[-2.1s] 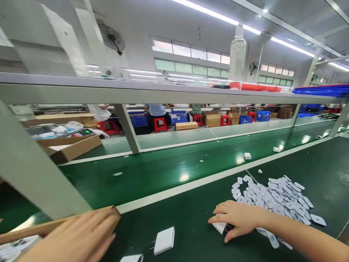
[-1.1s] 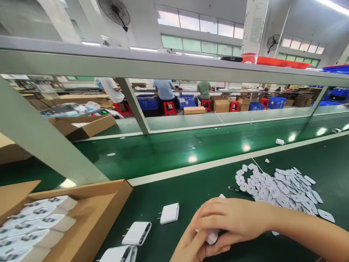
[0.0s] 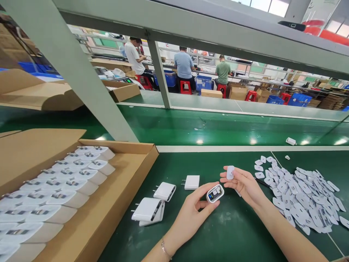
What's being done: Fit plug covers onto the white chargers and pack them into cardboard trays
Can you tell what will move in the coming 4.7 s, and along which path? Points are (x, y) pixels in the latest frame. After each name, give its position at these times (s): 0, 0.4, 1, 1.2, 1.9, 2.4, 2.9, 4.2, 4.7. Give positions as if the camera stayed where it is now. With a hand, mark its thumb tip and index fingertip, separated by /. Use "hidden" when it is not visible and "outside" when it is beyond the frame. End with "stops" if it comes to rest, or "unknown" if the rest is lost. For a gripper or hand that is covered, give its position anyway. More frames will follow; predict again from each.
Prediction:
white charger: (215, 194) (219, 190) (220, 188) (220, 188) (222, 188) (227, 190) (220, 192) (214, 182) (225, 190)
white plug cover: (230, 172) (226, 192) (217, 194) (218, 196) (221, 198) (221, 198) (219, 197) (215, 188) (223, 198)
left hand: (218, 200)/(219, 185) (222, 200)/(222, 190) (217, 197)/(220, 187) (218, 200)/(221, 188) (222, 201)/(221, 193) (223, 199)/(221, 193) (218, 196)/(217, 192) (214, 191)/(208, 182) (224, 198)/(219, 197)
right hand: (232, 171)/(224, 169) (229, 199)/(223, 192) (225, 197)/(218, 180) (225, 192)/(218, 180) (224, 195)/(216, 186) (225, 192)/(216, 194) (225, 193)/(216, 185) (224, 205)/(216, 190) (225, 190)/(217, 186)

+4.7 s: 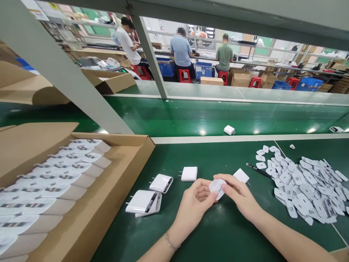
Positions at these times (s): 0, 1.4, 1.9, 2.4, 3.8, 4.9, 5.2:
white charger: (217, 188) (100, 149) (83, 157) hidden hidden hidden hidden
white charger: (229, 130) (202, 134) (220, 153) (280, 215) (209, 194) (212, 204) (211, 207)
white plug cover: hidden hidden hidden hidden (238, 172) (216, 204) (213, 208)
left hand: (220, 193)/(216, 190) (112, 149)/(112, 147) (104, 144)/(104, 137) (156, 159)/(159, 152) (215, 211)/(217, 185) (216, 209)/(224, 192) (217, 210)/(226, 196)
right hand: (221, 185)/(213, 180) (201, 134)/(198, 132) unknown

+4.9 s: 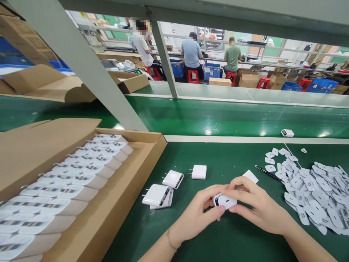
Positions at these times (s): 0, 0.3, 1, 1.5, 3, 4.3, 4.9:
white charger: (287, 133) (287, 133) (287, 133) (287, 133) (287, 133) (243, 228) (236, 191)
white plug cover: (227, 202) (225, 205) (220, 202) (224, 202) hidden hidden hidden
left hand: (228, 207)/(234, 190) (229, 207)/(237, 195) (223, 207)/(233, 189) (224, 205)/(236, 190) (132, 147)/(139, 146) outside/(252, 217) (251, 205)/(245, 191)
right hand: (232, 208)/(219, 198) (230, 211)/(218, 197) (225, 198)/(215, 185) (226, 195)/(216, 186) (241, 147)/(235, 148) (312, 186)/(306, 183) (304, 170)/(301, 174)

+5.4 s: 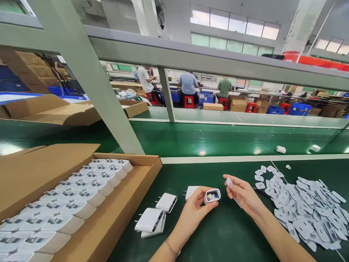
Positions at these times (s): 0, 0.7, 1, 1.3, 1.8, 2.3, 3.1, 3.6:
white charger: (212, 196) (215, 201) (215, 201) (218, 207) (218, 204) (220, 201) (222, 200) (221, 204)
white plug cover: (230, 183) (232, 191) (229, 191) (221, 204) (219, 203) (221, 201) (223, 201) (222, 205)
left hand: (217, 202)/(215, 194) (219, 204)/(218, 197) (219, 204)/(218, 196) (220, 212)/(223, 199) (220, 204)/(220, 195) (221, 203)/(222, 195) (223, 203)/(222, 193) (224, 206)/(222, 197)
right hand: (229, 185)/(223, 177) (232, 189)/(227, 182) (230, 196)/(227, 185) (223, 211)/(218, 200) (225, 202)/(221, 189) (226, 199)/(220, 193) (227, 198)/(222, 194) (225, 200)/(219, 198)

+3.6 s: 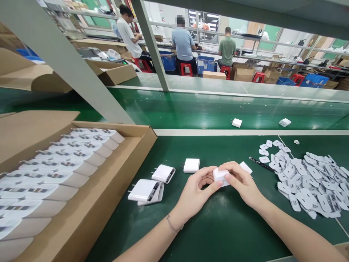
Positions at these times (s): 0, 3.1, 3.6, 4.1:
white charger: (237, 123) hidden hidden (242, 203)
white charger: (285, 122) (242, 127) (238, 167) (244, 161)
right hand: (226, 174)/(219, 171) (247, 133)/(246, 129) (257, 174)/(245, 171) (312, 174)/(304, 165)

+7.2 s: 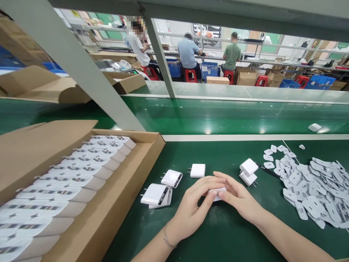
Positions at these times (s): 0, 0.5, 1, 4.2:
white charger: (217, 194) (220, 193) (235, 219) (252, 225)
left hand: (215, 192)/(226, 186) (219, 188)/(219, 194) (231, 207)/(230, 220) unknown
right hand: (218, 193)/(211, 176) (224, 204)/(220, 181) (225, 231)/(222, 217) (275, 229)/(254, 216)

